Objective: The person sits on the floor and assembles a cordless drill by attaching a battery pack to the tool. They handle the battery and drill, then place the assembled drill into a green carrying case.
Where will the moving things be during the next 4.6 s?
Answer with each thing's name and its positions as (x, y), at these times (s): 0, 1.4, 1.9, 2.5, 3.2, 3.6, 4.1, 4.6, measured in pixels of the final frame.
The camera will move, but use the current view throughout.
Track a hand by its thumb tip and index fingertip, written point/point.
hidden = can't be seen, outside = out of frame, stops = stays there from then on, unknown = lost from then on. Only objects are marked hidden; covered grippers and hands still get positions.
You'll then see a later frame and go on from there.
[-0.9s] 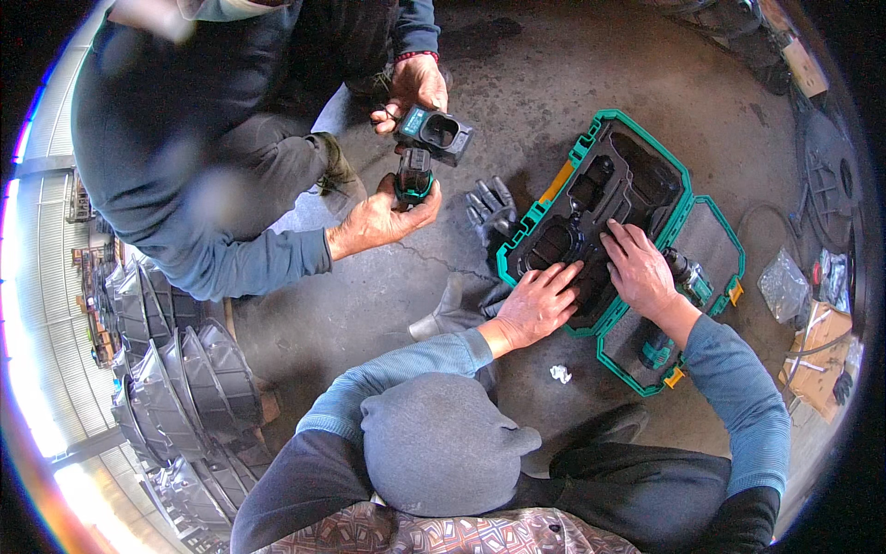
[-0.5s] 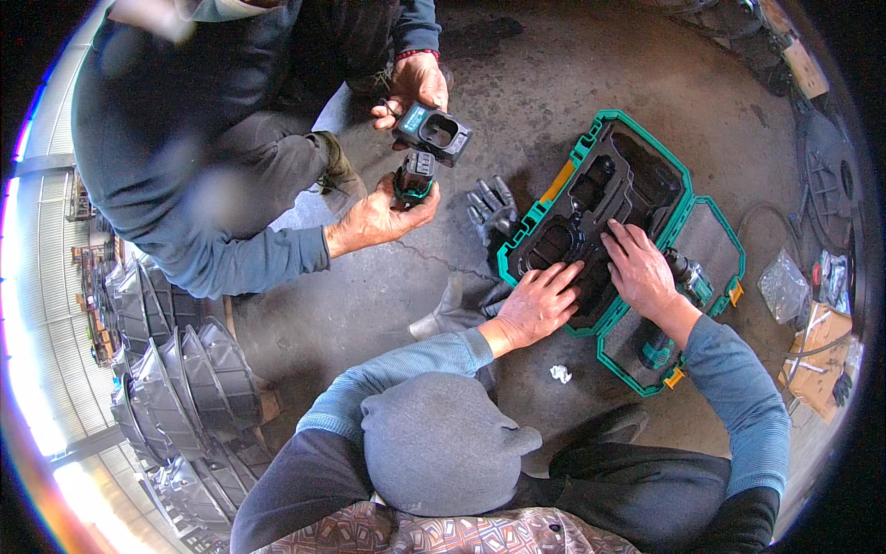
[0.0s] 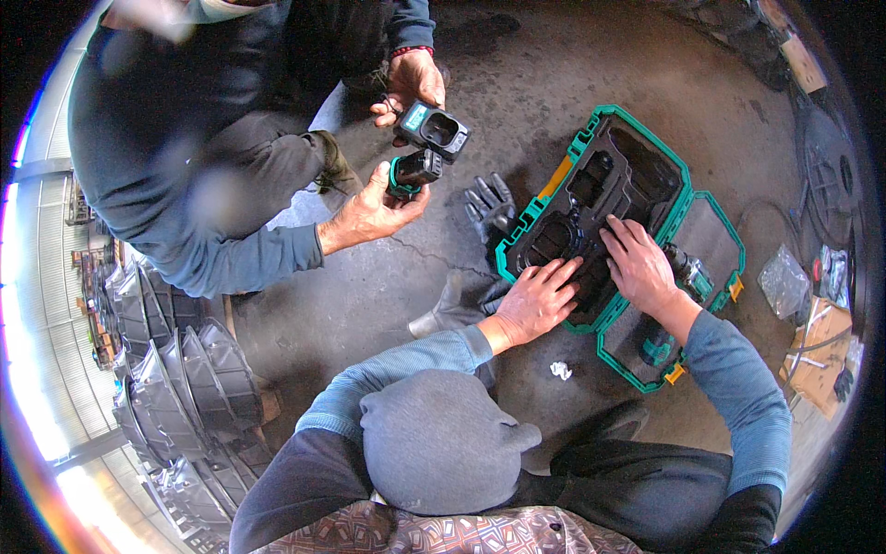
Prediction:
black and green battery pack: (413, 173) (419, 155) (413, 156) (524, 188) (611, 282) (618, 286) (626, 265) (612, 252)
black battery charger with cord: (432, 130) (432, 130) (432, 130) (432, 130) (499, 172) (535, 182) (546, 179) (542, 189)
left hand: (570, 307)/(573, 287) (446, 181)/(407, 145) (436, 158)/(406, 117) (429, 156)/(435, 157) (476, 195)/(513, 139) (458, 181)/(556, 154) (503, 188)/(554, 166) (501, 196)/(543, 186)
right hand: (614, 265)/(606, 231) (614, 263)/(606, 232) (497, 223)/(497, 179) (499, 218)/(501, 160) (615, 321)/(604, 242) (636, 305)/(614, 252) (633, 296)/(632, 215) (611, 285)/(621, 211)

